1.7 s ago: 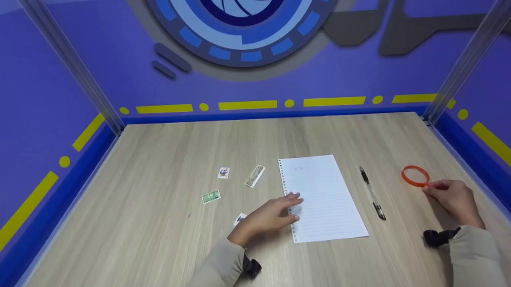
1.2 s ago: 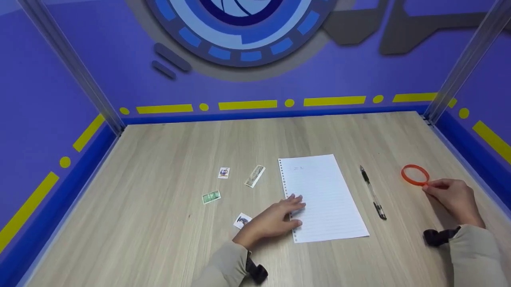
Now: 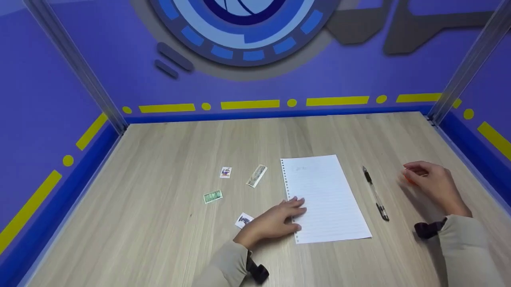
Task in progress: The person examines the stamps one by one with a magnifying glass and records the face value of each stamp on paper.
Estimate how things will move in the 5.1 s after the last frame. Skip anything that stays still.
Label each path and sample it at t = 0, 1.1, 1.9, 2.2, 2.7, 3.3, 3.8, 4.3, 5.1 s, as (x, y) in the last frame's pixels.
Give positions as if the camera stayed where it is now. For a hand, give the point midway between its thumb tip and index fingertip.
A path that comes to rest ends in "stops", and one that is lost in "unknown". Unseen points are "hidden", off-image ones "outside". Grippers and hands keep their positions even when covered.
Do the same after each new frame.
clear pen with black grip and cap: (375, 193) (375, 193) (375, 193) (375, 194) (365, 195) (358, 190) (367, 162) (383, 150) (396, 164)
right hand: (405, 172) (370, 178) (366, 180) (369, 182) (368, 186) (368, 188) (374, 173) (378, 171) (372, 174)

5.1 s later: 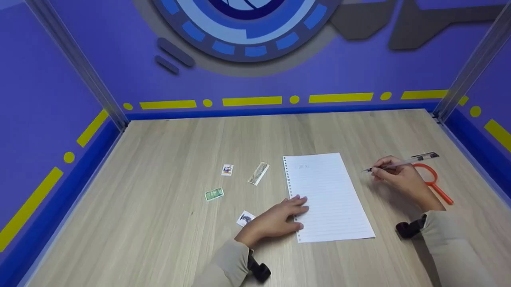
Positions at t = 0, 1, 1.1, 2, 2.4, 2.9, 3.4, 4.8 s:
clear pen with black grip and cap: (401, 163) (370, 153) (363, 153) (328, 158) (327, 160) stops
right hand: (376, 173) (344, 164) (338, 164) (308, 170) stops

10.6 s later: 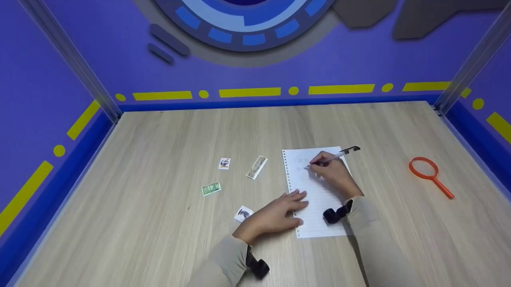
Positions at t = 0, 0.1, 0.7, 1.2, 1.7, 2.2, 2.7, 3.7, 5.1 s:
clear pen with black grip and cap: (332, 157) (332, 157) (332, 158) (333, 158) (332, 159) (333, 159) (335, 155) (358, 153) (395, 158)
right hand: (313, 168) (314, 168) (312, 169) (313, 170) (312, 170) (312, 171) (315, 166) (335, 163) (371, 165)

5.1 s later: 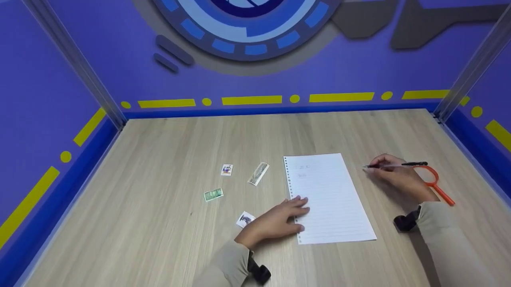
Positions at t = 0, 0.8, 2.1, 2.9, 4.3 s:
clear pen with black grip and cap: (395, 165) (393, 174) (376, 192) stops
right hand: (371, 172) (370, 175) (373, 178) (373, 177) (382, 173)

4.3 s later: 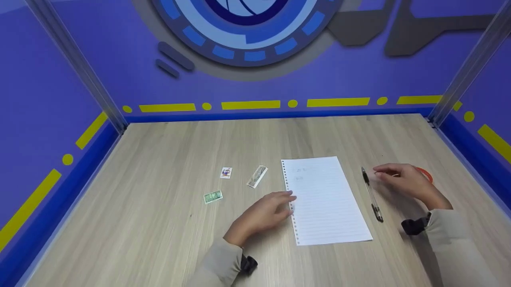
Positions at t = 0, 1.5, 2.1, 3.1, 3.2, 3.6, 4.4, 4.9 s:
left hand: (296, 206) (254, 184) stops
right hand: (377, 175) (415, 177) (421, 180) (424, 183) (424, 183) (424, 184) (428, 185) (430, 190)

